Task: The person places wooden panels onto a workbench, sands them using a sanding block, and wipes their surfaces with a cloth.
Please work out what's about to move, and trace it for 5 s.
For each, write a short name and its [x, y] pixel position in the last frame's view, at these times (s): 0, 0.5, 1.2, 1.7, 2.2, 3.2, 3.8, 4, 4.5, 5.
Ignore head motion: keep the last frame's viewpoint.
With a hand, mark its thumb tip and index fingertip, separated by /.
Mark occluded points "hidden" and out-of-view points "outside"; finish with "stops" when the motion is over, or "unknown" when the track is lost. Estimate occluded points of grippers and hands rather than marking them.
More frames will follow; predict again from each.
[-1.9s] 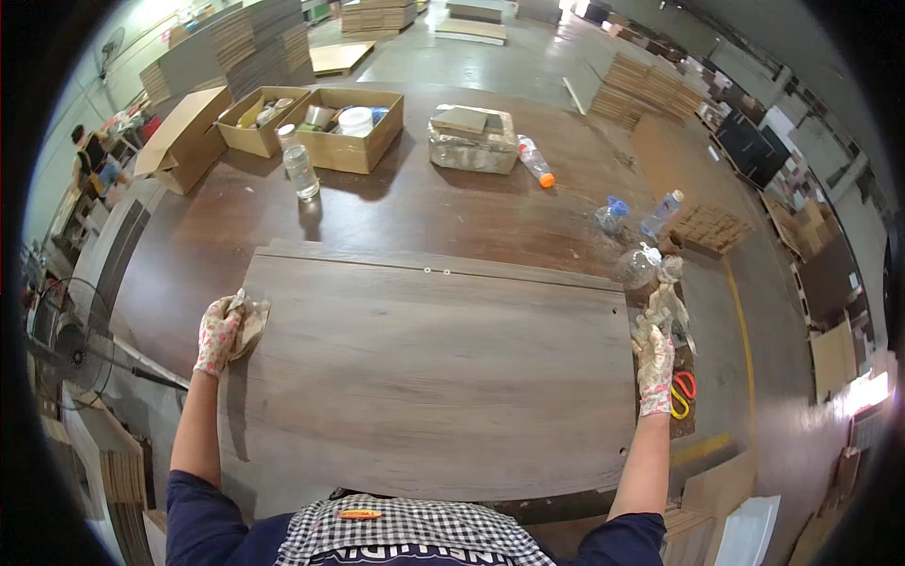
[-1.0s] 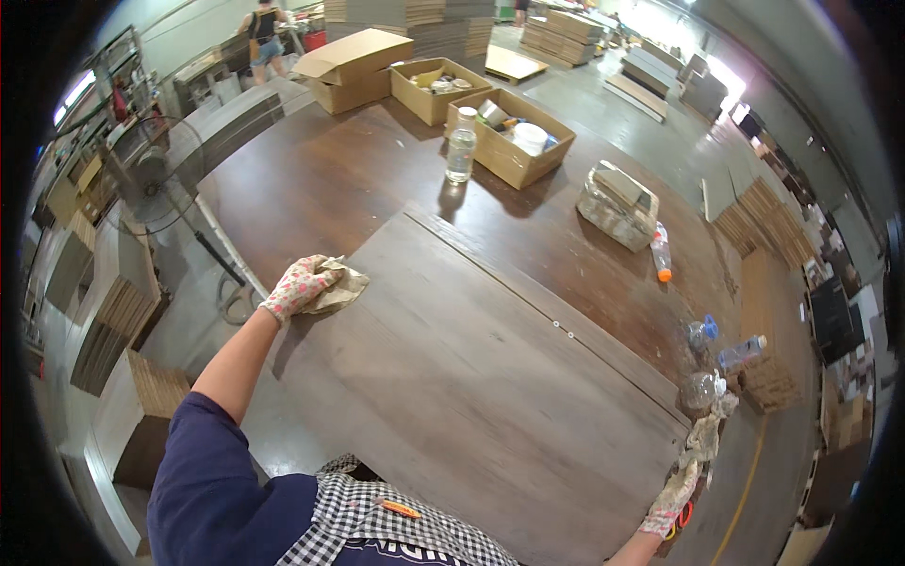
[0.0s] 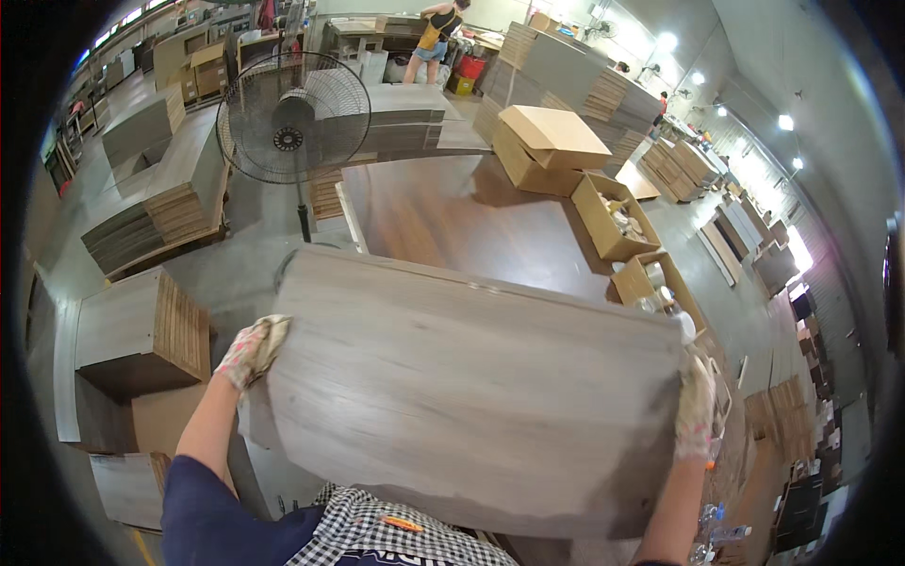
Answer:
grey wooden panels with groove and holes: [474, 389] [342, 328] [401, 293] [470, 268] stops
stained beige cloth: [269, 347] [200, 388] [230, 342] [271, 304] [549, 410] [542, 480] [541, 496] [544, 489] [570, 493] [581, 499]
grey sanding block: [700, 354] [485, 204] [601, 311] [623, 496] [642, 543] [581, 356] [632, 439] [632, 440] [636, 466] [664, 517]
left hand: [271, 322]/[282, 328] [188, 371]/[195, 365] [224, 320]/[234, 321] [262, 264]/[275, 272] [580, 411]/[591, 387] [583, 511]/[590, 528] [568, 536]/[591, 525] [573, 534]/[595, 520] [585, 528]/[608, 507] [590, 523]/[603, 504]
right hand: [696, 361]/[688, 344] [487, 207]/[482, 206] [598, 327]/[593, 309] [627, 497]/[639, 488] [642, 547]/[653, 537] [581, 364]/[590, 352] [629, 447]/[639, 435] [630, 446]/[640, 437] [638, 476]/[646, 466] [663, 519]/[669, 515]

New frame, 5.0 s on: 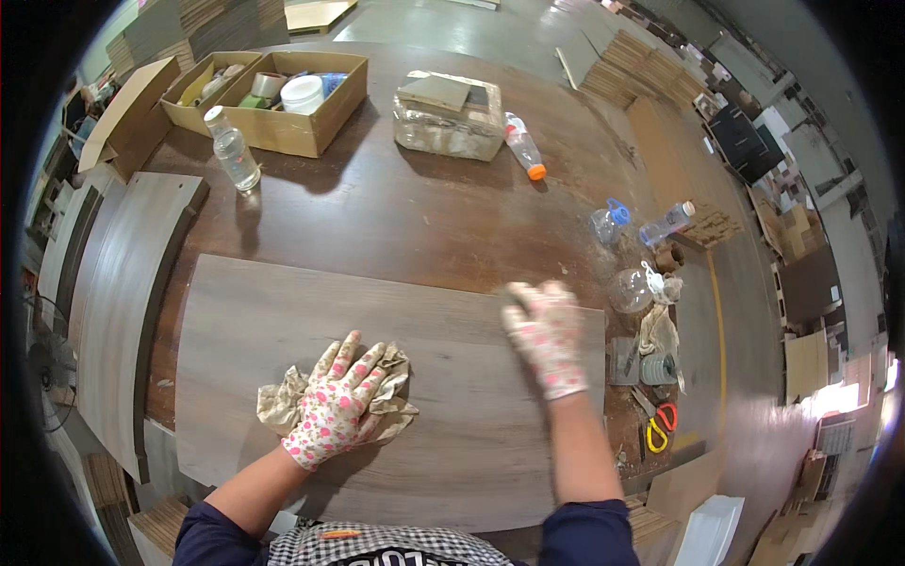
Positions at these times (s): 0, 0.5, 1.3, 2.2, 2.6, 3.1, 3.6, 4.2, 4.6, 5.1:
stained beige cloth: [337, 396] [341, 395] [340, 394] [329, 385] [363, 388] [472, 333] [550, 365] [551, 471] [555, 344] [261, 262]
grey sanding block: [512, 300] [622, 309] [612, 301] [592, 504] [576, 532] [566, 558] [568, 562] outside [579, 553] [615, 474]
left hand: [385, 407]/[383, 370] [372, 405]/[370, 372] [361, 402]/[364, 368] [333, 377]/[343, 347] [376, 388]/[384, 367] [486, 342]/[508, 316] [564, 378]/[587, 349] [549, 510]/[588, 484] [560, 361]/[583, 336] [274, 255]/[265, 225]
right hand: [512, 306]/[520, 291] [613, 307]/[621, 303] [608, 306]/[619, 287] [584, 521]/[595, 486] [571, 542]/[581, 513] outside/[575, 550] outside/[575, 557] outside/[590, 563] [574, 556]/[590, 546] [605, 481]/[626, 459]

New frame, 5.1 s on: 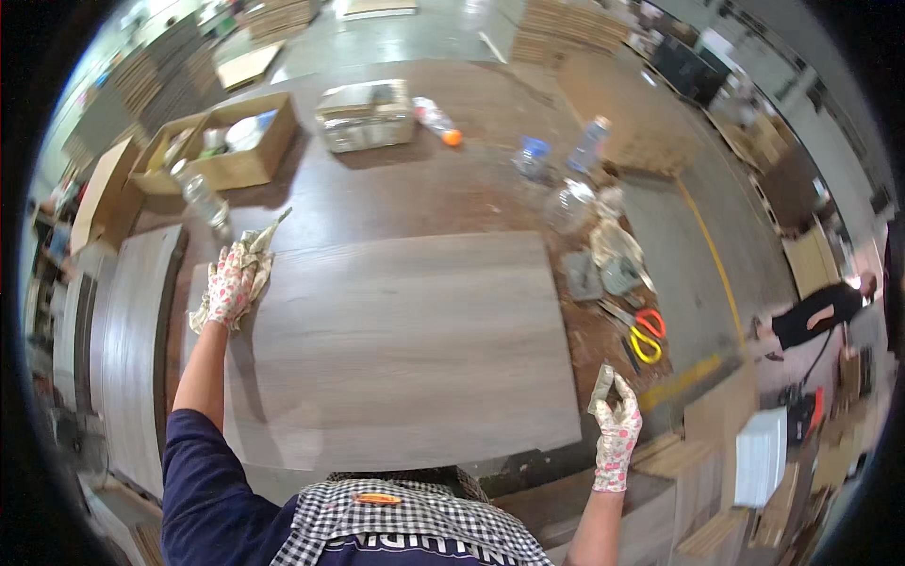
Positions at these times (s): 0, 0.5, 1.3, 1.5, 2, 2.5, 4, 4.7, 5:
stained beige cloth: [243, 276] [185, 368] [221, 436] [220, 440] [216, 458] [219, 451] [231, 392] [242, 384] [246, 394]
grey sanding block: [604, 389] [463, 239] [200, 396] [192, 350] [202, 418] [240, 446] [424, 456] [578, 426] [457, 439]
left hand: [252, 267]/[241, 246] [171, 349]/[174, 336] [212, 439]/[213, 425] [207, 439]/[211, 430] [197, 452]/[205, 449] [202, 444]/[203, 432] [233, 409]/[225, 375] [247, 400]/[239, 373] [241, 411]/[241, 392]
right hand: [594, 398]/[613, 372] [455, 245]/[469, 224] [204, 368]/[195, 348] [199, 361]/[192, 341] [209, 439]/[196, 416] [255, 459]/[227, 438] [416, 471]/[435, 453] [574, 446]/[581, 422] [468, 463]/[453, 443]

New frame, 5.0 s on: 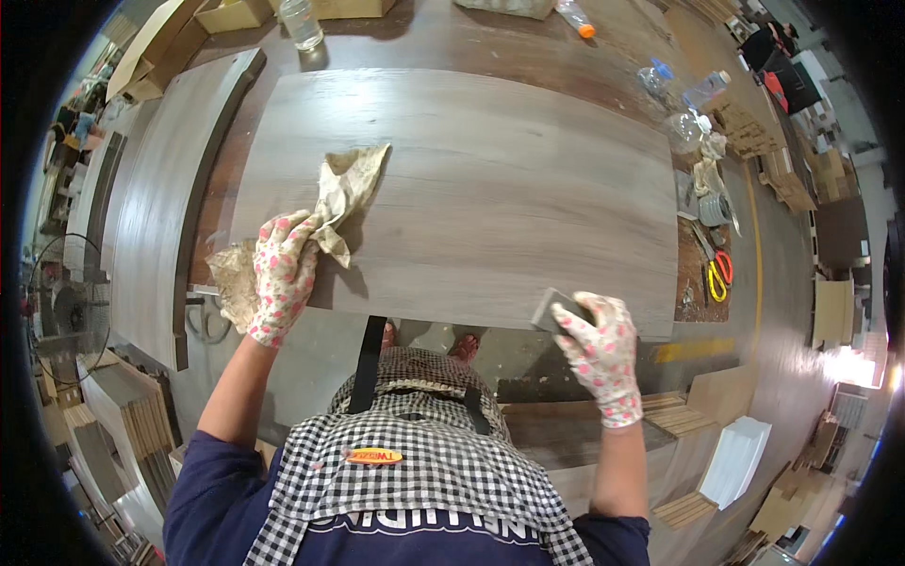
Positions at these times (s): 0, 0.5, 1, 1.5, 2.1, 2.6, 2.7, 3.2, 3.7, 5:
stained beige cloth: [314, 226] [346, 374] [340, 378] [301, 372] [351, 284] [344, 276] [349, 275] [500, 288] [576, 295] [286, 172]
grey sanding block: [560, 313] [532, 314] [450, 301] [274, 289] [522, 319] [512, 317] [508, 315] [662, 378] [697, 427] [660, 228]
left hand: [302, 248]/[307, 224] [335, 367]/[328, 368] [324, 374]/[326, 375] [283, 367]/[286, 370] [313, 259]/[317, 275] [298, 248]/[309, 245] [302, 247]/[312, 244] [526, 342]/[553, 296] [612, 349]/[641, 316] [310, 151]/[301, 127]
right hand: [562, 343]/[558, 315] [526, 333]/[518, 302] [468, 330]/[451, 302] [297, 314]/[275, 287] [523, 346]/[529, 317] [500, 339]/[499, 308] [497, 338]/[493, 310] [648, 404]/[665, 379] [659, 465]/[686, 423] [688, 247]/[676, 218]

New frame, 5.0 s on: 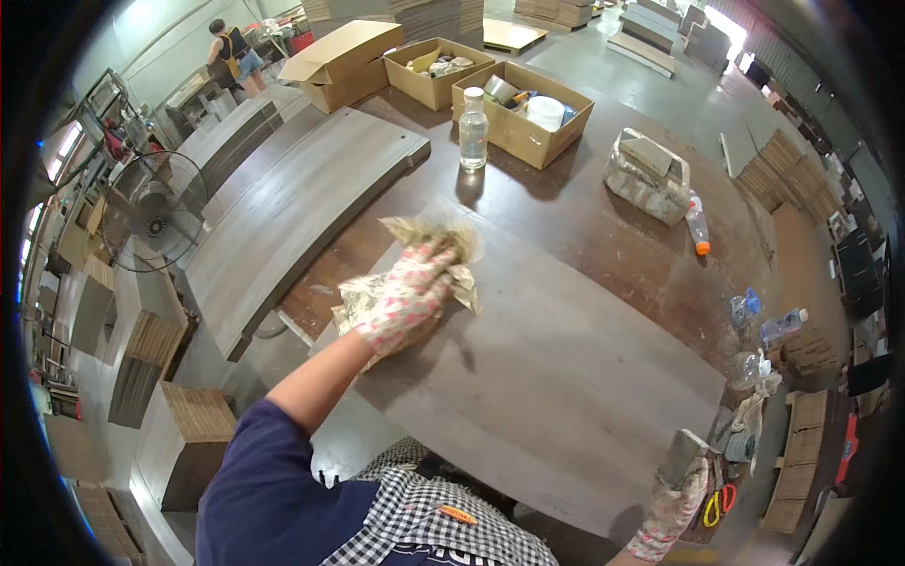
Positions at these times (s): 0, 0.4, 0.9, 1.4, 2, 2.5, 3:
plain grey wooden panels: [530, 361] [530, 361] [530, 361] [530, 361] [531, 369] [541, 385] [568, 345]
stained beige cloth: [410, 280] [559, 431] [574, 309] [565, 464] [373, 280] [373, 308] [313, 293]
grey sanding block: [683, 458] [712, 472] [734, 461] [716, 524] [727, 423] [762, 418] [836, 442]
left hand: [439, 276]/[440, 248] [580, 471]/[622, 448] [613, 345]/[624, 311] [566, 521]/[601, 513] [411, 257]/[402, 239] [393, 265]/[401, 258] [311, 206]/[338, 210]
right hand: [696, 482]/[701, 452] [711, 497]/[714, 462] [731, 478]/[741, 455] [707, 531]/[726, 511] [724, 432]/[730, 412] [761, 437]/[759, 412] [841, 454]/[844, 425]

